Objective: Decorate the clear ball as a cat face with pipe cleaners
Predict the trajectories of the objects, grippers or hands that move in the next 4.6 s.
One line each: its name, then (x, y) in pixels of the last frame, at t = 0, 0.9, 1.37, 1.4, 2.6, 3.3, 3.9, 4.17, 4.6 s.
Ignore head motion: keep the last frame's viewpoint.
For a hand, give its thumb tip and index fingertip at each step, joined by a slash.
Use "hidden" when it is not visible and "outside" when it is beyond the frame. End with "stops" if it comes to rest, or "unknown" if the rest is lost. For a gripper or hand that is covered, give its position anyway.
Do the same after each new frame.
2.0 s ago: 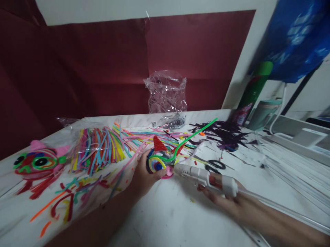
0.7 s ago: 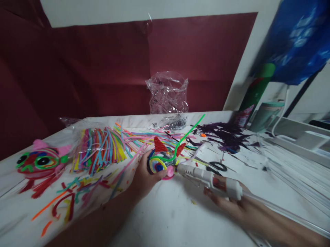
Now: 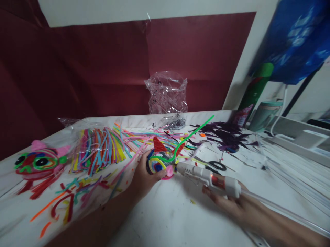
white hot glue gun: (213, 181) (261, 149) (255, 166) (254, 166) (258, 169) stops
long green pipe cleaner: (188, 137) (176, 133) (179, 135) (179, 136) (205, 152) (206, 160) (202, 162) stops
left hand: (164, 170)/(153, 151) (158, 157)/(147, 146) (162, 166)/(150, 150) (162, 167)/(150, 150) (164, 173)/(152, 152) (160, 168)/(152, 152) (156, 164)/(152, 152) (160, 168)/(152, 152) (163, 168)/(152, 151)
right hand: (208, 192)/(203, 190) (254, 144)/(256, 151) (269, 162)/(263, 169) (267, 163)/(259, 167) (174, 172)/(169, 174) (175, 167)/(174, 171) (172, 167)/(173, 171) (171, 169)/(171, 172) (170, 168)/(170, 169)

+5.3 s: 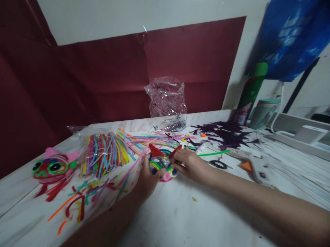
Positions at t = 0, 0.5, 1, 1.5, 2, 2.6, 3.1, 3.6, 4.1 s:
clear ball cat face with red ears: (163, 165) (163, 164) (163, 164) (161, 163) (159, 162) (159, 164) (158, 162) (152, 159) (150, 159)
long green pipe cleaner: (201, 155) (202, 156) (203, 158) (203, 162) (202, 154) (171, 161) (169, 165) (175, 158) (174, 146)
left hand: (163, 169)/(154, 154) (164, 169)/(154, 154) (168, 174)/(152, 152) (166, 171)/(151, 153) (160, 166)/(147, 153) (159, 168)/(148, 153) (162, 172)/(146, 151) (156, 166)/(140, 150) (149, 160)/(137, 150)
right hand: (172, 165)/(174, 166) (172, 166)/(174, 172) (172, 168)/(174, 172) (172, 167)/(171, 169) (173, 160)/(172, 160) (170, 161)/(175, 163) (169, 163)/(173, 165) (186, 137)/(188, 146) (189, 134)/(190, 133)

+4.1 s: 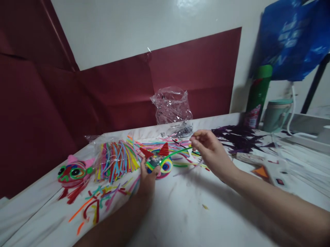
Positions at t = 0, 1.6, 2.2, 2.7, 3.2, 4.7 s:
clear ball cat face with red ears: (158, 165) (169, 168) (170, 168) (169, 169) (165, 166) (163, 164)
long green pipe cleaner: (179, 151) (181, 164) (180, 164) (180, 165) (182, 150) (178, 139)
left hand: (157, 166)/(146, 156) (165, 168)/(157, 157) (167, 169)/(160, 157) (169, 171)/(160, 158) (164, 166)/(155, 156) (165, 160)/(156, 153)
right hand: (193, 139)/(194, 138) (182, 167)/(184, 169) (181, 165)/(183, 168) (180, 165)/(182, 168) (191, 145)/(190, 143) (270, 163)/(285, 179)

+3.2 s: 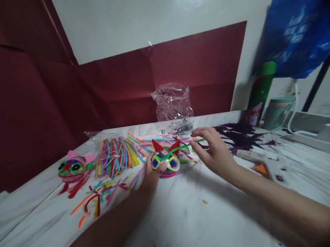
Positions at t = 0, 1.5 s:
long green pipe cleaner: (184, 146) (179, 136)
right hand: (193, 141)/(192, 139) (271, 159)/(285, 175)

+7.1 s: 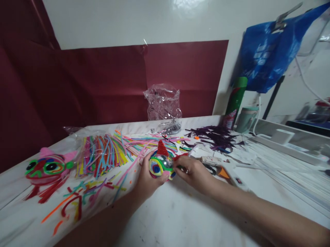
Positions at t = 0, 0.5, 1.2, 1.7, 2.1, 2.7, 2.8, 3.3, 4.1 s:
long green pipe cleaner: (175, 167) (214, 178) (221, 178) (174, 168) (174, 168) (173, 169) (173, 169) (174, 168) (175, 167)
left hand: (167, 173)/(155, 153) (169, 175)/(156, 153) (165, 169)/(155, 152) (165, 169)/(155, 152) (169, 173)/(155, 152) (164, 167)/(156, 152) (163, 166)/(156, 152) (163, 167)/(156, 154) (162, 164)/(157, 153)

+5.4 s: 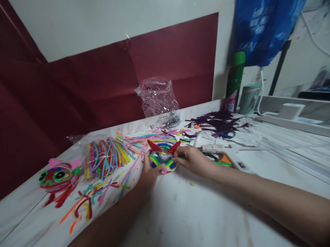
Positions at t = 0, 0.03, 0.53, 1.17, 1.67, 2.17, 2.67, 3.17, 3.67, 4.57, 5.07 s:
long green pipe cleaner: (217, 163) (217, 163) (173, 160) (172, 161) (174, 158) (173, 161) stops

